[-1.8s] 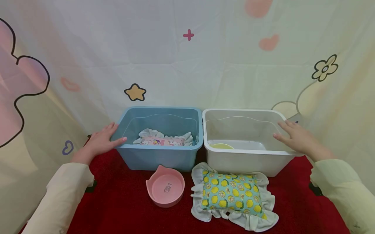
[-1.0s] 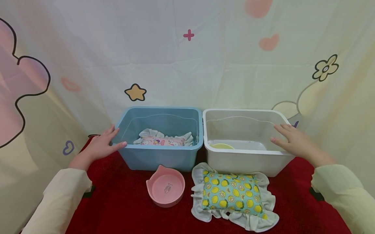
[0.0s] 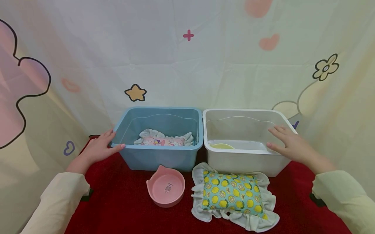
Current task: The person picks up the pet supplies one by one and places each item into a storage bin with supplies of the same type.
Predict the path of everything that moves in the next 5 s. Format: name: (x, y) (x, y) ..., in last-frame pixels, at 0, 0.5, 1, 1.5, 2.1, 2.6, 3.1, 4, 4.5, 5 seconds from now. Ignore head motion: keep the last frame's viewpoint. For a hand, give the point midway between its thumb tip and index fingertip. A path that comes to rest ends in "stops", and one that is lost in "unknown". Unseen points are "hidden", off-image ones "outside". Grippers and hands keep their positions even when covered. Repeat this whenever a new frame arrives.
right hand: (264, 136) (261, 138) (256, 142) (253, 145) (251, 147) (249, 149) (247, 152) (243, 157) (242, 160) (239, 162)

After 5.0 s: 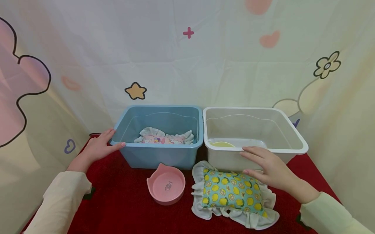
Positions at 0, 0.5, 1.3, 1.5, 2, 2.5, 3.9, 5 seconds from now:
right hand: (239, 160) (237, 164) (235, 168) (235, 170) (235, 173) (234, 174) (234, 177) (233, 178)

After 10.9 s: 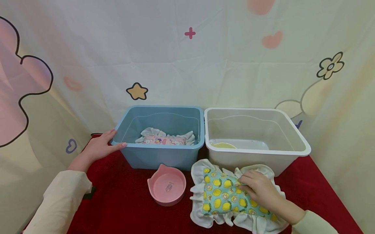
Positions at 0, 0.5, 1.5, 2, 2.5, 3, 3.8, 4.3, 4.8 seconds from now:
lemon-print pillow with white ruffles: (237, 195) (236, 195) (236, 194) (235, 195) (233, 193) (231, 189) (228, 183) (226, 178) (224, 172)
right hand: (236, 182) (236, 181) (233, 180) (232, 181) (231, 179) (231, 176) (228, 170) (226, 166) (224, 160)

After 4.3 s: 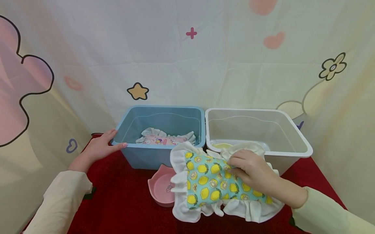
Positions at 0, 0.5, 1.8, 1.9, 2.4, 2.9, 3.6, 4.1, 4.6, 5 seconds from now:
lemon-print pillow with white ruffles: (227, 179) (225, 173) (215, 160) (215, 159) (210, 155) (206, 151) (201, 145) (198, 142) (195, 139) (193, 136)
right hand: (227, 167) (225, 161) (216, 149) (215, 148) (211, 144) (206, 141) (202, 135) (199, 133) (197, 129) (194, 127)

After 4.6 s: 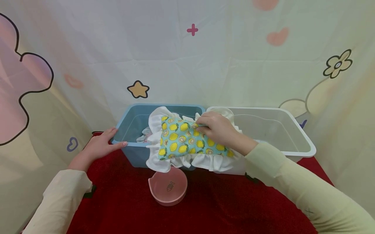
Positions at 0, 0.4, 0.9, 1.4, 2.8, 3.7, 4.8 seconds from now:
lemon-print pillow with white ruffles: (196, 138) (194, 136) (190, 132) (188, 129) (182, 120) (174, 118) (169, 114)
right hand: (197, 128) (195, 126) (192, 123) (190, 120) (185, 113) (179, 110) (175, 108)

